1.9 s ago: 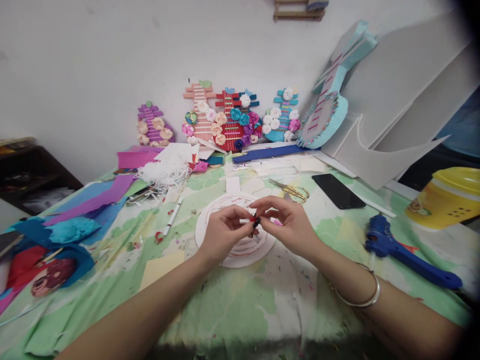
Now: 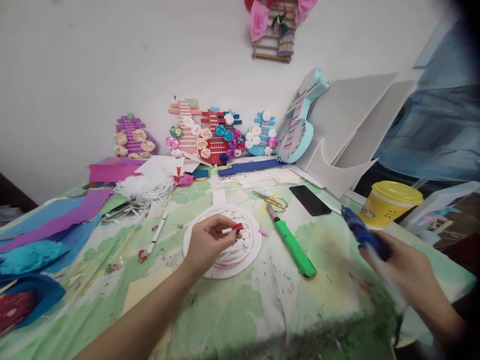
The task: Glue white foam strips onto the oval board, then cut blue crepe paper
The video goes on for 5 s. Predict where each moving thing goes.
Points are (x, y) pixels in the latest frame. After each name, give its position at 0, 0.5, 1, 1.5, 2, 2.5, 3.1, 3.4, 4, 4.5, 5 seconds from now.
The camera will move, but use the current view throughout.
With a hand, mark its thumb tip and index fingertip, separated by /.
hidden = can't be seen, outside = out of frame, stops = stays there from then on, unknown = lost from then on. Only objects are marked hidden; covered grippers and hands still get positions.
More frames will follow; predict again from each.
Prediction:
blue hot glue gun: (369, 239) (304, 250) (297, 250) (305, 250) (313, 250) (321, 239) (294, 194) (273, 199) (276, 205) (271, 213) (271, 209)
small red foam strip: (238, 227) (243, 234) (245, 235) (245, 235) (244, 236) (239, 228) (220, 217) (220, 220) (229, 222) (235, 222) (233, 220)
left hand: (240, 232)/(236, 227) (243, 239)/(241, 234) (245, 241)/(243, 236) (245, 241)/(243, 236) (243, 241)/(244, 239) (234, 235)/(238, 236) (218, 217)/(219, 216) (218, 221)/(218, 221) (224, 222)/(230, 221) stops
right hand: (360, 248)/(358, 239) (292, 262)/(285, 270) (286, 263)/(286, 276) (293, 264)/(287, 266) (297, 263)/(288, 267) (307, 252)/(295, 254) (286, 206)/(280, 211) (268, 208)/(266, 217) (273, 216)/(271, 227) (267, 228)/(273, 243) (268, 223)/(275, 236)

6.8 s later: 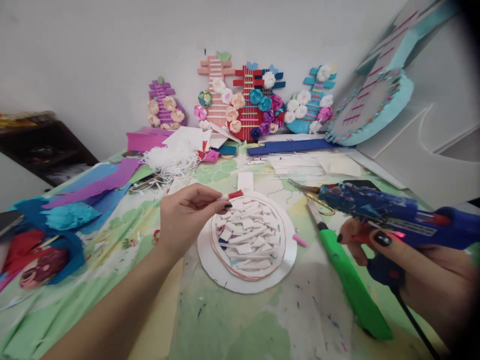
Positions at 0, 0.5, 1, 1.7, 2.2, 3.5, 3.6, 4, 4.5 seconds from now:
blue hot glue gun: (401, 218) (438, 266) (464, 300) stops
white oval board with foam strips: (247, 240) (247, 240) (247, 240) (247, 240) (247, 240) (246, 215) (247, 214) (248, 215) (251, 218)
small red foam strip: (235, 195) (257, 221) (264, 219) (284, 237) (298, 211) (325, 216) (322, 218) (321, 228) (319, 223)
left hand: (227, 201)/(223, 198) (248, 224)/(239, 225) (250, 224)/(246, 223) (260, 254)/(270, 257) (231, 208)/(234, 206) (196, 179)/(202, 192) (196, 180)/(203, 192) (198, 182)/(204, 192) (201, 183)/(206, 193)

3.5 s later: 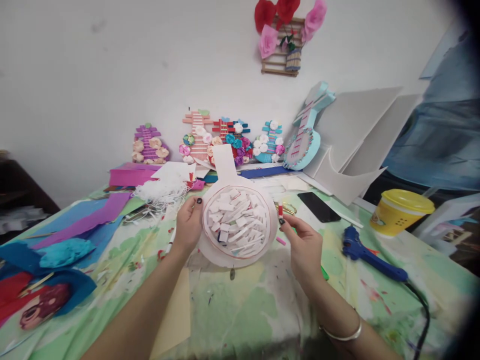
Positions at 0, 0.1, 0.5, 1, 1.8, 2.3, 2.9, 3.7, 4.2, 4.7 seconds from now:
white oval board with foam strips: (235, 222) (236, 222) (236, 222) (239, 224) (240, 225) (236, 225) (237, 229) (238, 234) stops
small red foam strip: (281, 211) (279, 212) (280, 217) (278, 214) (277, 214) (275, 219) (250, 243) (246, 245) stops
left hand: (203, 199)/(205, 208) (202, 200)/(205, 208) (203, 201)/(206, 208) (207, 201)/(209, 208) (208, 200)/(211, 208) (207, 201)/(211, 208) (210, 202)/(211, 211) (213, 203)/(215, 211) stops
right hand: (282, 221)/(282, 217) (282, 222)/(282, 218) (282, 226)/(282, 223) (283, 224)/(280, 218) (285, 227)/(281, 221) (283, 230)/(278, 223) (269, 238)/(255, 239) (265, 242)/(250, 242) (260, 248)/(247, 247) (258, 248)/(248, 250)

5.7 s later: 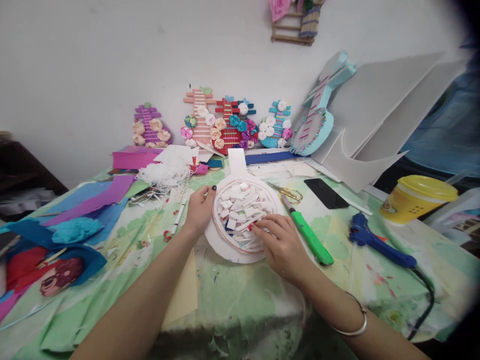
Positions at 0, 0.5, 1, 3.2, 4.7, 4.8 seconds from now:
blue hot glue gun: (368, 237) (368, 237) hidden (325, 258) (373, 249) (382, 248)
white oval board with foam strips: (242, 218) (238, 219) (236, 228) (234, 234) stops
small red foam strip: (251, 227) (233, 233) stops
small pink foam strip: (287, 225) (287, 225) (287, 225) (271, 221) (256, 206) (255, 206)
left hand: (218, 187)/(219, 196) (214, 188)/(215, 197) (220, 195)/(218, 204) (264, 226)/(269, 228) (248, 213)/(250, 213) (246, 212)/(248, 212)
right hand: (265, 236)/(250, 231) (324, 235)/(315, 221) unknown

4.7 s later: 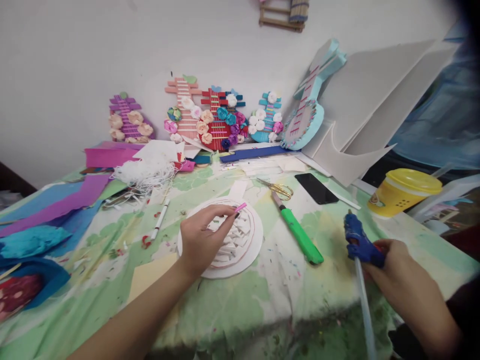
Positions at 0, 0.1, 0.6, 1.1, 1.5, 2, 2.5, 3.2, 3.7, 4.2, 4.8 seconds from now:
small pink foam strip: (241, 207) (240, 206) (256, 218) (258, 224) (259, 222) (250, 235) (243, 234) stops
left hand: (232, 214)/(234, 215) (231, 214)/(233, 213) (245, 225)/(250, 225) (251, 232)/(257, 233) (253, 232)/(259, 234) (202, 198)/(194, 203) (205, 202)/(195, 210) (205, 202)/(196, 212) (205, 202)/(196, 211) (204, 202)/(196, 211) (242, 232)/(236, 204)
right hand: (358, 257)/(372, 250) (366, 251)/(377, 248) (272, 237)/(268, 235) (261, 230)/(260, 224) (258, 228)/(258, 227) (255, 236)/(253, 239) (248, 236)/(246, 240) (254, 232)/(249, 234) (250, 236)/(242, 237) (249, 236)/(241, 239) (318, 247)/(310, 237)

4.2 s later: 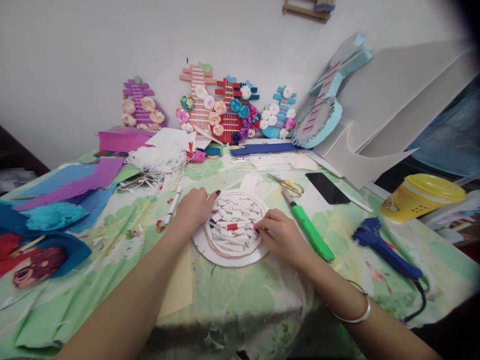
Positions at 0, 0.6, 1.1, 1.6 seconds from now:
blue hot glue gun: (377, 241) (377, 241) (379, 245) (444, 253)
left hand: (217, 192)/(207, 200) (255, 224)/(250, 196) (267, 241)/(266, 215) (235, 202)/(227, 190)
right hand: (262, 228)/(254, 230) (334, 244)/(326, 234) (388, 257)/(393, 253) (440, 266)/(451, 273)

